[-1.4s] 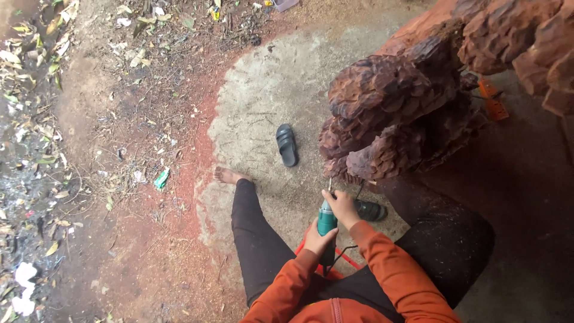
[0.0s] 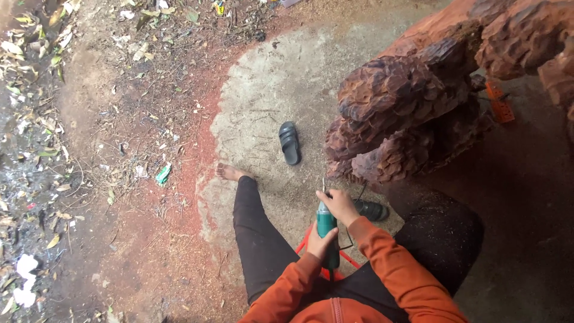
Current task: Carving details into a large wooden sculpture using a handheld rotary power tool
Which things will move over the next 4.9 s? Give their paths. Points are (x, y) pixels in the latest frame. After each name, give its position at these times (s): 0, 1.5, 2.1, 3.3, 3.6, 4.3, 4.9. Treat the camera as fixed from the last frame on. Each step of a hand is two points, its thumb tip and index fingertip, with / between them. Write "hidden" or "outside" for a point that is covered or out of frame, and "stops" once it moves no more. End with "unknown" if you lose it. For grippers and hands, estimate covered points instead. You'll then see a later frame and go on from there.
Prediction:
teal rotary power tool: (326, 225) (335, 221) (335, 217) (336, 218) (338, 219) (333, 217) (327, 215)
left hand: (343, 229)/(331, 222) (347, 226)/(333, 215) (353, 222)/(340, 215) (352, 223)/(337, 218) (354, 225)/(338, 219) (348, 223)/(332, 214) (342, 220)/(327, 213)
right hand: (317, 191)/(331, 204) (330, 186)/(344, 198) (328, 181)/(340, 192) (330, 184)/(340, 191) (334, 184)/(344, 193) (331, 181)/(343, 195) (323, 181)/(334, 193)

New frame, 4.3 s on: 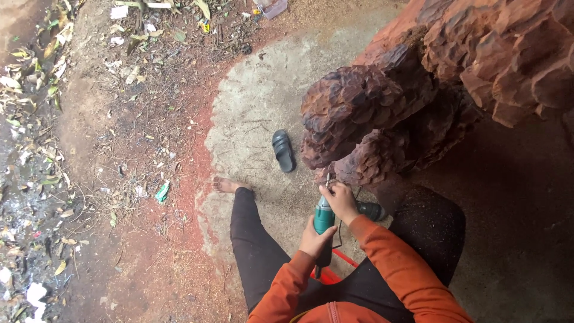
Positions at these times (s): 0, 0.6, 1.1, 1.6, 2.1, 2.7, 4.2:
left hand: (339, 227)/(324, 219) (333, 224)/(319, 218) (333, 221)/(320, 217) (334, 221)/(321, 217) (335, 228)/(322, 224) (339, 225)/(323, 218) (344, 222)/(324, 205)
right hand: (319, 186)/(332, 199) (311, 186)/(324, 198) (308, 184)/(321, 199) (309, 183)/(322, 198) (312, 190)/(323, 200) (319, 187)/(328, 196) (325, 183)/(337, 201)

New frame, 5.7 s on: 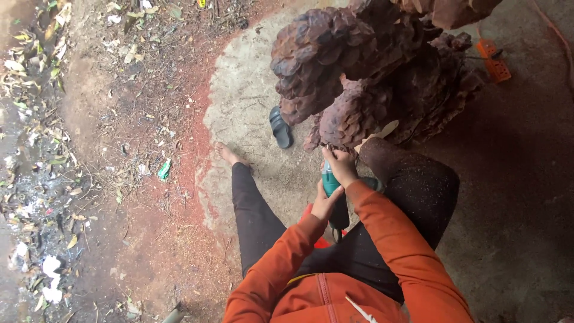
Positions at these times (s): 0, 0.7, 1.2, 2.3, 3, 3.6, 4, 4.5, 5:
teal rotary power tool: (332, 187) (331, 186) (329, 187) (330, 186) (329, 186) (331, 193) (334, 190) (337, 188) (345, 193)
left hand: (346, 184)/(329, 173) (345, 184)/(330, 175) (343, 185)/(328, 175) (343, 182)/(329, 174) (342, 184)/(328, 174) (344, 190)/(329, 179) (347, 188)/(332, 175) (350, 187)/(335, 176) (353, 188)/(342, 183)

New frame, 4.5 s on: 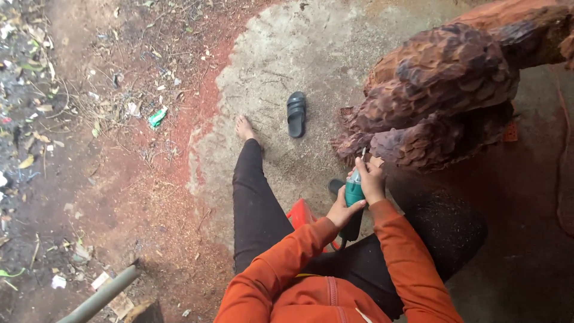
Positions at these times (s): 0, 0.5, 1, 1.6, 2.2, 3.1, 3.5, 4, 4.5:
teal rotary power tool: (353, 196) (362, 204) (380, 198) (384, 197) (385, 198) (379, 197) (377, 201) (384, 200) (383, 199)
left hand: (368, 199)/(351, 183) (374, 201)/(358, 192) (391, 193)/(375, 190) (396, 188)/(382, 189) (396, 190)/(382, 191) (393, 191)/(377, 188) (390, 196)/(375, 193) (395, 191)/(382, 188) (395, 187)/(382, 185)
right hand: (353, 158)/(350, 170) (352, 164)/(349, 176) (360, 158)/(359, 171) (362, 157)/(366, 175) (357, 161)/(361, 176) (355, 160)/(358, 168) (353, 164)/(358, 174) (358, 156)/(369, 159) (355, 158)/(364, 167)

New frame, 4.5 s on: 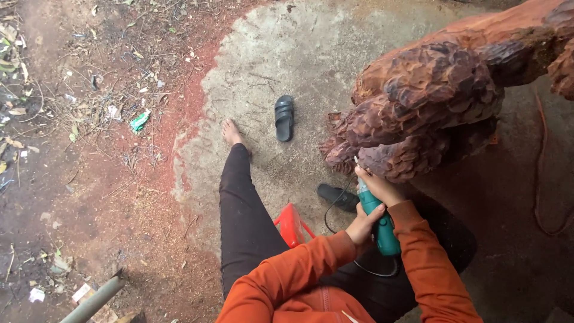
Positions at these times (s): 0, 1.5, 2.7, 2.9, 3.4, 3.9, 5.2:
teal rotary power tool: (374, 210) (327, 211) (308, 190) (306, 184) (305, 183) (301, 165) (331, 210)
left hand: (386, 199)/(373, 195) (345, 211)/(335, 203) (321, 201)/(307, 181) (320, 196)/(305, 174) (325, 194)/(311, 171) (332, 186)/(314, 161) (344, 213)/(332, 207)
right hand: (346, 170)/(355, 177) (335, 175)/(333, 183) (329, 162)/(324, 172) (331, 158)/(325, 169) (324, 153)/(315, 162) (322, 144)/(314, 150) (336, 173)/(331, 176)

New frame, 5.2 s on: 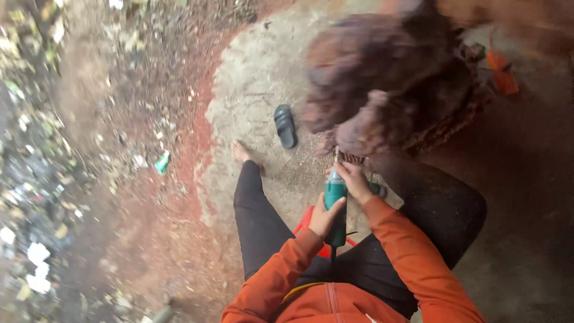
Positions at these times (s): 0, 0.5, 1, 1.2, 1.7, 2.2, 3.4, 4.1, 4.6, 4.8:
teal rotary power tool: (335, 200) (342, 178) (339, 173) (345, 173) (386, 176) (388, 179) (377, 182) (383, 182) (387, 180) (388, 180)
left hand: (348, 200)/(338, 196) (347, 185)/(338, 173) (339, 179)/(333, 170) (344, 179)/(339, 171) (373, 175)/(372, 173) (374, 176)/(372, 175) (372, 177)/(370, 177) (375, 177)/(372, 177) stops
right hand: (328, 163)/(327, 166) (349, 146)/(344, 151) (348, 140)/(345, 147) (352, 139)/(348, 149) (387, 140)/(381, 146) (389, 144)/(383, 147) (362, 143)/(363, 154) (370, 144)/(370, 155) (376, 144)/(376, 154) (377, 143)/(377, 153)

